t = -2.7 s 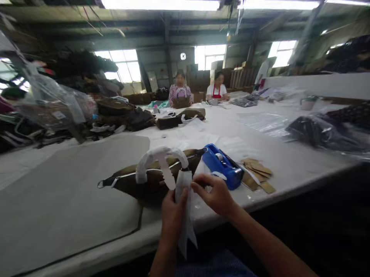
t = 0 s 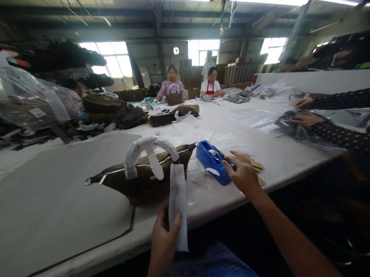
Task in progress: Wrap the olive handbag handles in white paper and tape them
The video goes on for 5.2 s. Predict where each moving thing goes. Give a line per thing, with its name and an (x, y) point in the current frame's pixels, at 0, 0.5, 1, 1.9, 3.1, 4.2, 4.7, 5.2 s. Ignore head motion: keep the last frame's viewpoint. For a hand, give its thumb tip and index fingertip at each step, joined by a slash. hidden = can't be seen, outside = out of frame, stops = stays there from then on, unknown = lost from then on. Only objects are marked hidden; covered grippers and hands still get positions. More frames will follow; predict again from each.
left hand: (180, 209)/(175, 202) (180, 210)/(175, 203) (180, 210)/(176, 201) (181, 211)/(178, 201) (182, 210)/(169, 195) unknown
right hand: (223, 162)/(222, 159) (231, 158)/(230, 159) (232, 171)/(232, 171) (200, 210)/(199, 215) (186, 208)/(184, 188) (241, 158)/(242, 159) (244, 154)/(244, 154) (262, 145)/(261, 145)

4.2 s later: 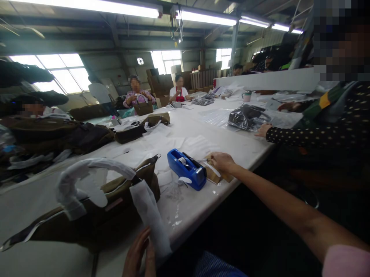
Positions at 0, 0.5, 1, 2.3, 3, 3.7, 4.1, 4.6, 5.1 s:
olive handbag with wrapped handles: (95, 218) (95, 218) (95, 218) (95, 218) (99, 226) (89, 236) (69, 243) stops
brown hang tag with barcode label: hidden hidden (223, 151) (146, 251) (112, 257) (105, 239) (93, 254) (109, 235) (103, 230)
right hand: (211, 160)/(213, 160) (212, 156)/(213, 155) (223, 145)/(223, 144) (152, 250)/(149, 237) (97, 211)/(109, 207) (74, 228)/(75, 220) (93, 244)/(92, 229) (106, 219)/(102, 218) (104, 208)/(100, 210)

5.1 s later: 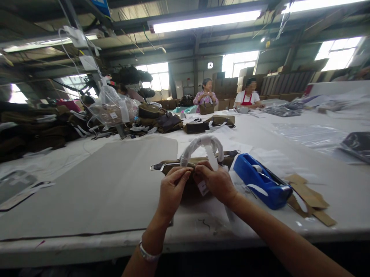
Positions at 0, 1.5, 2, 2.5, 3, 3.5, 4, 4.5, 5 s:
brown hang tag with barcode label: (202, 185) (192, 183) (191, 184) (192, 183) (192, 183) (192, 184) stops
left hand: (190, 173)/(193, 169) (192, 172)/(193, 173) (191, 174)/(192, 174) (190, 174)/(191, 174) (191, 174)/(192, 174) (191, 174)/(192, 174) (189, 176)/(192, 176) stops
right hand: (199, 171)/(195, 171) (196, 168)/(195, 165) (194, 169)/(193, 171) (201, 168)/(199, 170) (199, 170)/(199, 168) (193, 173)/(194, 170) (194, 175)/(192, 175) (193, 174)/(190, 172) (197, 173)/(193, 176)

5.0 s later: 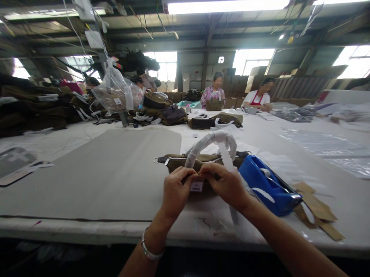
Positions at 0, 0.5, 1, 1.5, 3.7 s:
olive handbag with wrapped handles: (201, 177) (201, 177) (215, 208) (207, 201) (290, 144)
white paper sleeve: (237, 218) (237, 218) (267, 216) (210, 181) hidden
brown hang tag with barcode label: (197, 185) (195, 197) (194, 211) hidden hidden
left hand: (195, 174)/(198, 176) (170, 175)/(163, 168) (177, 182)/(171, 189) (216, 191)/(215, 174) (221, 161)/(225, 158)
right hand: (205, 171)/(201, 174) (244, 167)/(241, 163) (244, 170)/(246, 182) (219, 190)/(219, 168) (222, 126)/(216, 126)

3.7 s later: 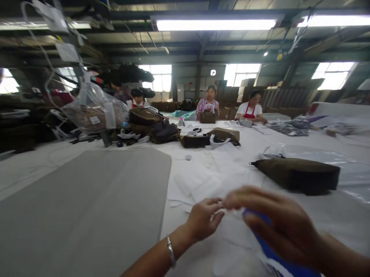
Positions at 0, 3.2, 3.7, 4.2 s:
thin white paper sheet: hidden (222, 169) (227, 175) hidden
leopard-print flower charm: hidden (196, 119) (196, 119) (195, 131)
right hand: (223, 179)/(214, 174) (205, 144)/(207, 142) (207, 161)/(205, 163) (200, 138)/(201, 140)

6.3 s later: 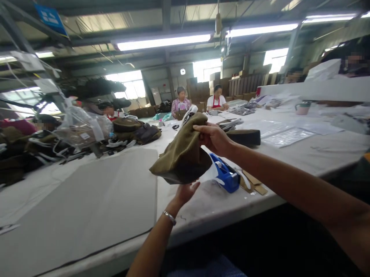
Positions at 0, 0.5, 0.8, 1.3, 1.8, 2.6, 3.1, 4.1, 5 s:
olive handbag with flower charm: (183, 154) (165, 188) (175, 198) (176, 196) (167, 194) (172, 199) (169, 198) (165, 198) (175, 190)
leopard-print flower charm: hidden (177, 156) hidden hidden hidden hidden hidden (185, 190) (209, 172)
left hand: (199, 185)/(200, 181) (133, 208)/(133, 197) (144, 204)/(126, 195) (160, 192)/(150, 179) (160, 204)/(168, 189) (164, 191)/(162, 194) (162, 191)/(161, 194) (191, 206)/(185, 195) (183, 178)/(186, 170)
right hand: (193, 128)/(195, 129) (184, 192)/(185, 193) (203, 198)/(200, 199) (206, 197)/(203, 200) (204, 183)/(187, 182) (191, 203)/(185, 191) (188, 195)/(187, 196) (194, 197)/(193, 187) (201, 183)/(198, 181)

